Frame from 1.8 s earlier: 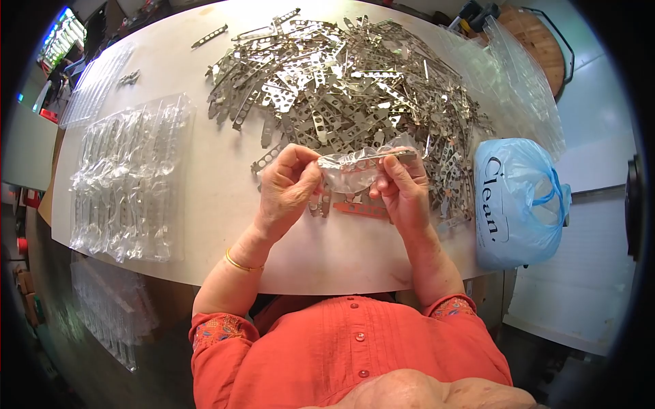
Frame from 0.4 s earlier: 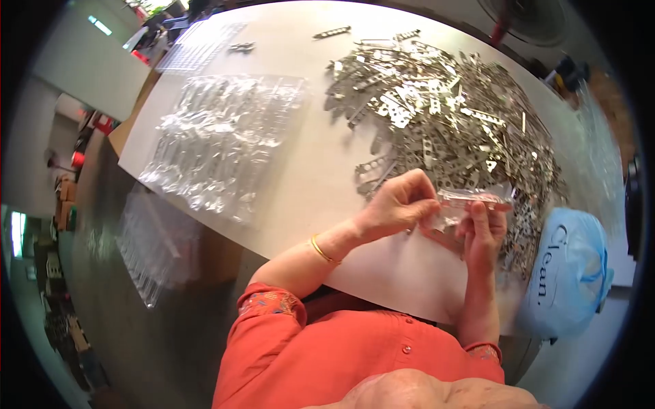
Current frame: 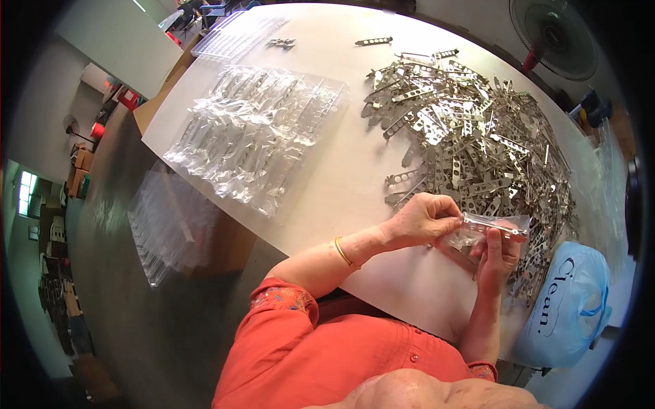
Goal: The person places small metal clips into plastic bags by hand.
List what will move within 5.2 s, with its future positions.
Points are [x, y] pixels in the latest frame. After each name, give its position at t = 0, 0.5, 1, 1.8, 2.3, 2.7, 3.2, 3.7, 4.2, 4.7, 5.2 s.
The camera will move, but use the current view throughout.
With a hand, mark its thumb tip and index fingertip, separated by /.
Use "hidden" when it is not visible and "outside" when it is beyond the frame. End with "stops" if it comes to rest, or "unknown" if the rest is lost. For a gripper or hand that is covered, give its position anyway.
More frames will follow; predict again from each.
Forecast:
metal clip in a clear plastic bag: [491, 227] [491, 233] [482, 237] [292, 88] [296, 87] [303, 94] [305, 95] stops
left hand: [462, 221]/[459, 224] [462, 225]/[462, 225] [467, 245]/[467, 234] [293, 108]/[292, 109] [285, 101]/[284, 101] [290, 108]/[288, 105] [291, 104]/[292, 104] [452, 244]/[465, 221] [457, 341]/[482, 318] [452, 341]/[480, 316] [458, 341]/[482, 315]
right hand: [495, 230]/[495, 227] [490, 233]/[490, 228] [471, 238]/[474, 234] [390, 298]/[393, 281] [378, 314]/[368, 294] [380, 315]/[369, 294] [379, 314]/[368, 294] [380, 317]/[368, 294] [377, 311]/[366, 292] stops

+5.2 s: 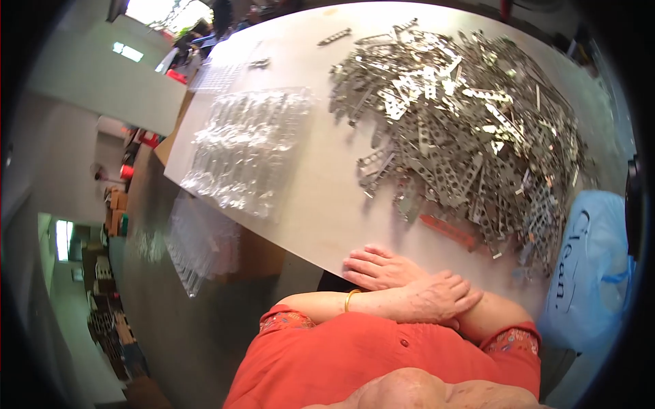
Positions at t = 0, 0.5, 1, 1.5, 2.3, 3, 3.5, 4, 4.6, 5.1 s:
perforated metal clip: hidden hidden hidden hidden [385, 164] [387, 165] [400, 168] [421, 184] [417, 185] [416, 187]
left hand: [455, 322]/[479, 291] [454, 325]/[479, 291] [454, 325]/[478, 293] [453, 325]/[478, 292] [399, 143]/[388, 145] [402, 135]/[398, 135] [393, 146]/[395, 150] [415, 161]/[417, 163] [408, 167]/[414, 165] [405, 168]/[412, 163]

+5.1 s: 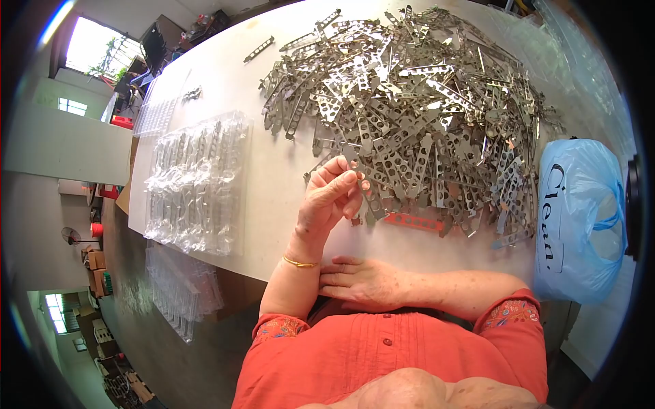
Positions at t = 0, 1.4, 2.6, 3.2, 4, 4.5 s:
perforated metal clip: [364, 190] [363, 189] [362, 188] [357, 179] [354, 176] [358, 182]
left hand: [349, 173]/[355, 167] [348, 173]/[354, 167] [345, 171]/[350, 166] [342, 171]/[349, 163] [339, 168]/[347, 162] [341, 167]/[341, 167]

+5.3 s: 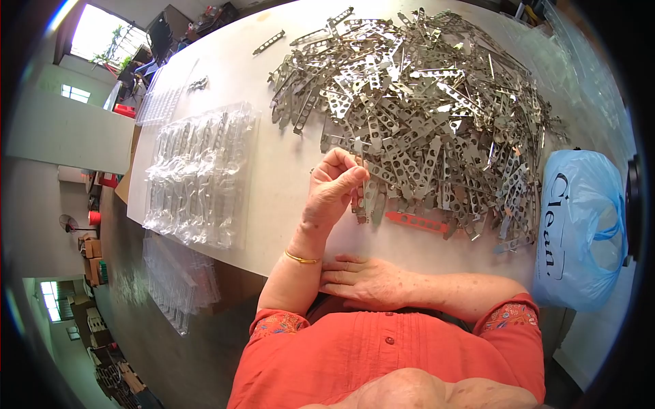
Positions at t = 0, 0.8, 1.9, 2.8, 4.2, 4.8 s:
perforated metal clip: [360, 181] [355, 190] [380, 188] [389, 202] [413, 203] [411, 204]
perforated metal clip: hidden hidden hidden hidden [338, 171] [324, 164]
left hand: [362, 170]/[354, 167] [357, 168]/[350, 163] [376, 188]/[374, 175] [380, 192]/[382, 196] [345, 175]/[334, 172] [326, 178]/[319, 177]
right hand: [347, 299]/[327, 285] [344, 305]/[322, 291] [383, 231]/[382, 227] [399, 235]/[397, 219] [407, 218]/[410, 219] [405, 219]/[408, 220]

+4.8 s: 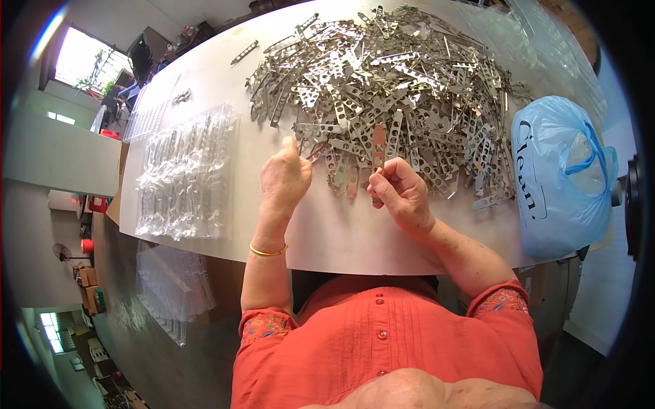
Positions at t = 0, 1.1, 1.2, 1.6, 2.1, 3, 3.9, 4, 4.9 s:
perforated metal clip: [379, 165] [391, 149] [391, 150] [390, 151] [389, 151] [388, 152] [387, 153] stops
perforated metal clip: [299, 146] [364, 148] [363, 148] [367, 153] stops
left hand: [301, 159]/[296, 158] [356, 142]/[358, 134] [354, 141]/[357, 135] [358, 144]/[361, 139] [359, 146]/[359, 141] [358, 145]/[360, 141] [358, 145]/[359, 141] [358, 146]/[359, 143] [355, 143]/[353, 144]
right hand: [375, 179]/[379, 181] [389, 160]/[391, 163] [388, 161]/[391, 164] [389, 160]/[392, 165] [389, 160]/[391, 165] [388, 162]/[389, 167] stops

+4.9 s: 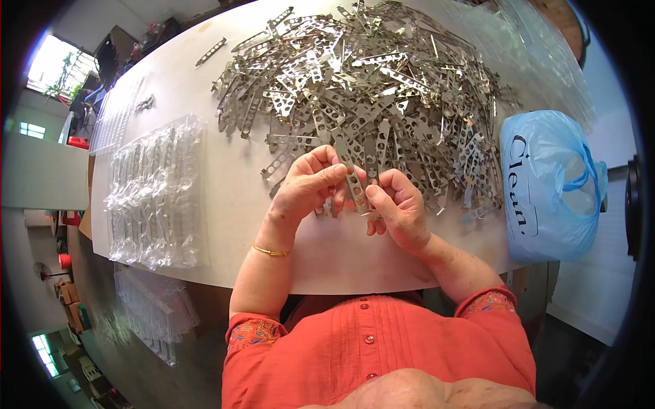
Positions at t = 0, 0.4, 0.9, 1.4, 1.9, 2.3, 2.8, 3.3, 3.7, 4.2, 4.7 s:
perforated metal clip: [352, 179] [348, 176] [338, 181] [346, 177] [354, 180] [356, 183] stops
left hand: [340, 164]/[338, 164] [345, 169]/[338, 166] [343, 167]/[335, 165] [343, 166]/[341, 166] [347, 166]/[344, 166] [352, 169]/[349, 170] stops

